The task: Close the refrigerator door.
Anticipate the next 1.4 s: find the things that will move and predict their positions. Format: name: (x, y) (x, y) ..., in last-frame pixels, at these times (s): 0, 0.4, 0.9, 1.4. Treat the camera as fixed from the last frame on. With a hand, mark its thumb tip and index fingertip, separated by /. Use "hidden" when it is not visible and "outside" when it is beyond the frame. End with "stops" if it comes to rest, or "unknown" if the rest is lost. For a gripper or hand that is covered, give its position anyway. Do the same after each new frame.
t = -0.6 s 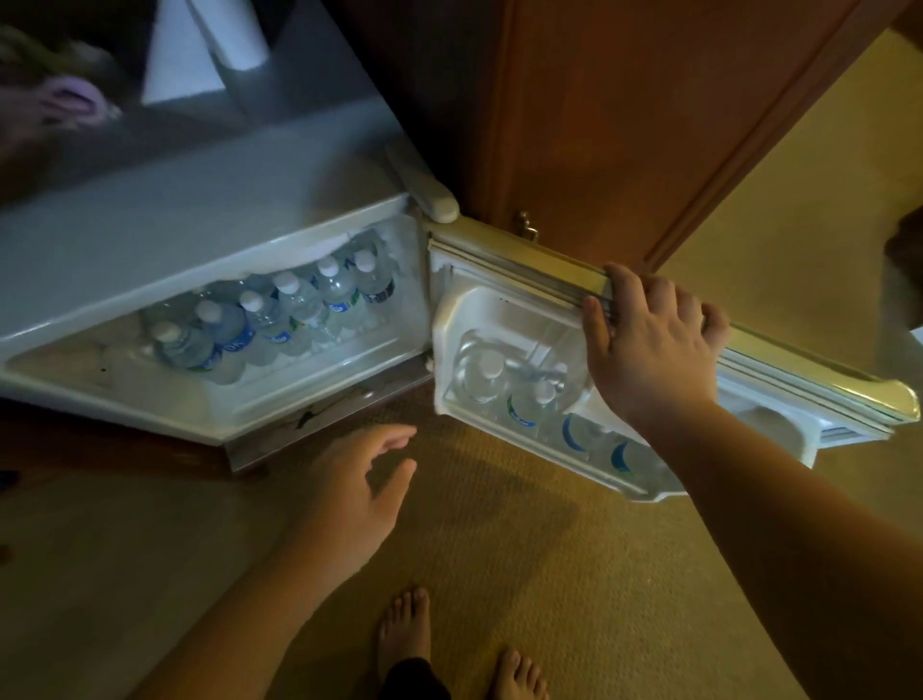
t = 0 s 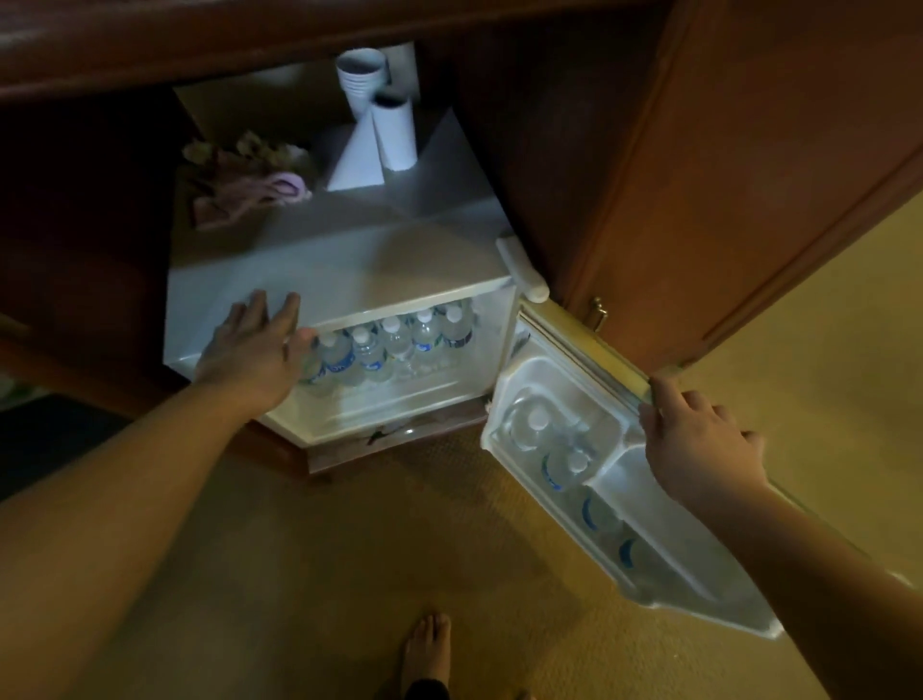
white mini fridge door: (642, 476) (558, 506) (387, 453) (356, 369)
left hand: (307, 327)/(292, 294) (304, 327)/(290, 297) (270, 313)/(282, 307) (239, 341)/(221, 311)
right hand: (648, 399)/(657, 378) (563, 447)/(585, 423) (396, 426)/(464, 362) (344, 361)/(354, 303)

